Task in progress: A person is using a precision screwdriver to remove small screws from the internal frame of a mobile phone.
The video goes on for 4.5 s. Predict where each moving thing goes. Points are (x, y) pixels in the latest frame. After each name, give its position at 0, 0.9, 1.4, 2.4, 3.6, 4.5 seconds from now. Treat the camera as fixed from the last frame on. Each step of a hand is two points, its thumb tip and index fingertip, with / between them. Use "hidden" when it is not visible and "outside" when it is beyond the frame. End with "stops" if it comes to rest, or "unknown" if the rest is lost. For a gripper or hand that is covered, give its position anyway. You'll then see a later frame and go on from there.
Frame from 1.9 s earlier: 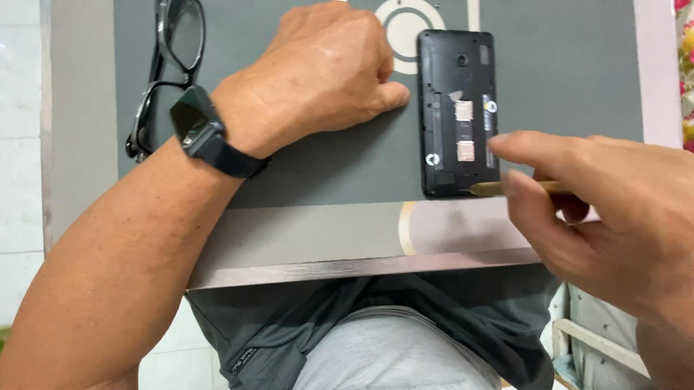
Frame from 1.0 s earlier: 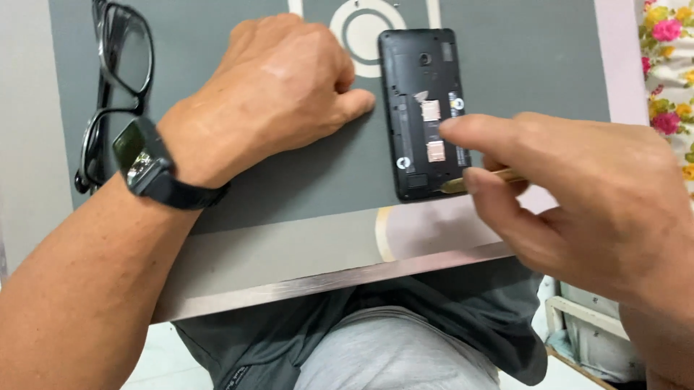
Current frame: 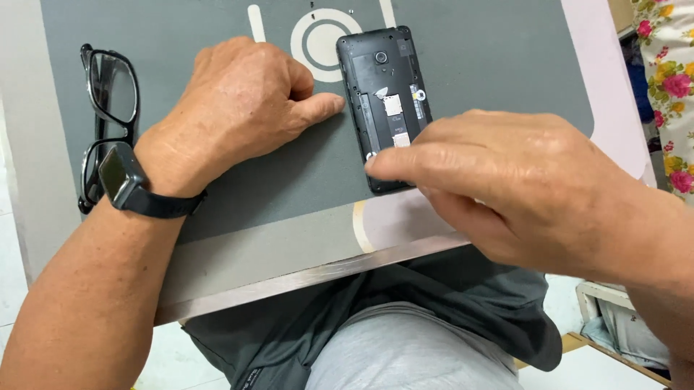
right hand: (431, 164)/(385, 168) (424, 179)/(388, 170) (433, 173)/(383, 152) (434, 158)/(399, 149) (417, 173)/(400, 147) (428, 165)/(376, 167)

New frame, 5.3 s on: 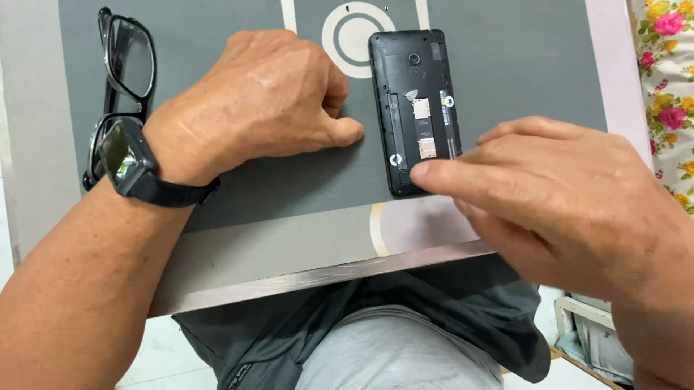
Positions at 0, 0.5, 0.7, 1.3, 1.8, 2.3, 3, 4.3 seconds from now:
gold precision screwdriver: hidden (439, 186) (444, 187) (456, 185) (457, 185) (441, 188) (486, 185) (450, 191)
right hand: (464, 184)/(428, 169) (447, 182)/(437, 152) (459, 175)/(433, 152) (474, 169)/(477, 188) (474, 183)/(434, 159) (468, 179)/(423, 155) (459, 166)/(450, 147) (477, 194)/(446, 176)

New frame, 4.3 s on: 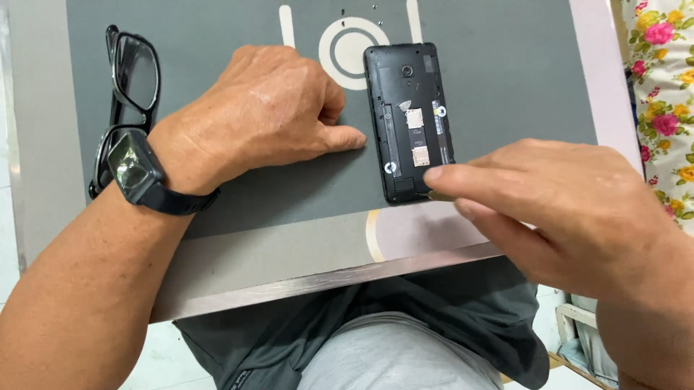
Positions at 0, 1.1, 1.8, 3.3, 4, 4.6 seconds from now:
gold precision screwdriver: (442, 196) (442, 192) (461, 190) (483, 178) (448, 193) (477, 180)
left hand: (349, 135)/(302, 136) (350, 134)/(304, 132) (350, 135)/(305, 135) (348, 134)/(304, 133) (351, 135)/(303, 137) (350, 128)/(289, 165)
right hand: (468, 198)/(439, 181) (459, 178)/(451, 191) (462, 178)/(432, 158) (436, 224)/(478, 142) (455, 174)/(445, 180) (446, 194)/(454, 128)

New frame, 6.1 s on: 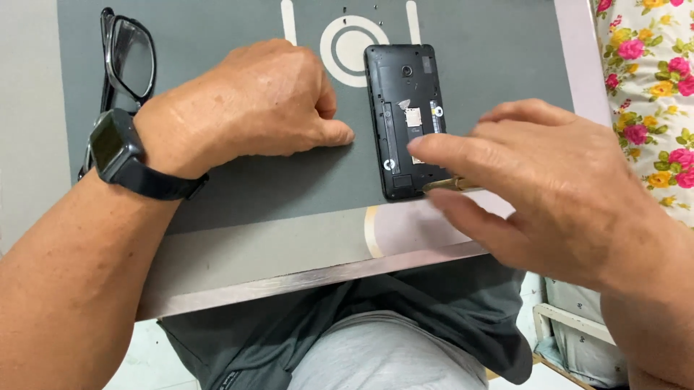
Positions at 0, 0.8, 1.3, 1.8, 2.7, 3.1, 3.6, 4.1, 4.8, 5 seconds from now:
gold precision screwdriver: (458, 183) (434, 191) (483, 177) (475, 180) (440, 188) (441, 187) (442, 187) (443, 186) hidden hidden
left hand: (339, 133)/(285, 133) (338, 134)/(285, 130) (338, 133)/(285, 133) (339, 121)/(289, 155) (342, 125)/(294, 147) (352, 140)/(291, 165) (348, 135)/(295, 159) (347, 134)/(293, 157) (344, 133)/(296, 159) (344, 134)/(298, 159)
right hand: (434, 185)/(422, 156) (453, 184)/(425, 171) (452, 186)/(488, 178) (443, 173)/(447, 159) (455, 174)/(423, 153) (456, 191)/(405, 188) (448, 191)/(420, 176) (442, 180)/(423, 158) (462, 191)/(416, 185) (462, 196)/(413, 188)

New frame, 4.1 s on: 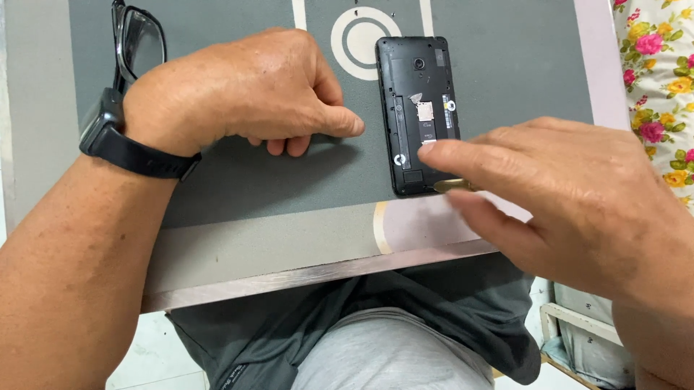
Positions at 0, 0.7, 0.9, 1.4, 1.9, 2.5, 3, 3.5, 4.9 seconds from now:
gold precision screwdriver: (455, 185) hidden hidden hidden (473, 183) (463, 183) (489, 179) (523, 156) outside
tiny screw: hidden hidden hidden hidden hidden hidden hidden (438, 168) (373, 18)
left hand: (357, 131)/(302, 153) (354, 129)/(306, 155) (354, 131)/(308, 155) (352, 131)/(307, 154) (354, 129)/(302, 153) (354, 127)/(299, 153) (356, 129)/(301, 154) (354, 129)/(302, 152) (357, 26)/(364, 20)
right hand: (455, 179)/(436, 156) (474, 190)/(427, 183) (475, 195)/(425, 186) (463, 187)/(425, 179) (440, 186)/(438, 149) (465, 176)/(439, 145) (461, 171)/(449, 143) (511, 144)/(510, 84) outside

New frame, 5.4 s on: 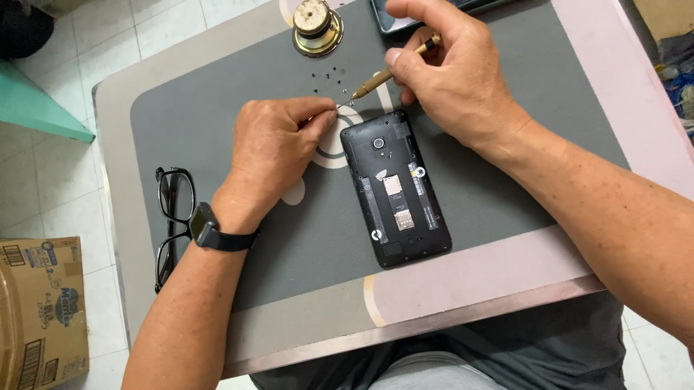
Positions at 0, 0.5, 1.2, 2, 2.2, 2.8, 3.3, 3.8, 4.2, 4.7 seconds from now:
gold precision screwdriver: (388, 73) (386, 74) (454, 30) (554, 211) (586, 267) (500, 256) (455, 258) (428, 260) (425, 263) (422, 268)
left hand: (327, 112)/(334, 108) (329, 113)/(333, 100) (326, 108)/(334, 109) (328, 167)/(299, 192) (358, 194)/(332, 194) (381, 208)/(335, 187) (390, 201)/(330, 200) (402, 219)/(332, 203) (403, 220)/(333, 204) (405, 194)/(346, 149)
right hand: (394, 55)/(384, 12) (394, 56)/(383, 14) outside/(512, 20) unknown

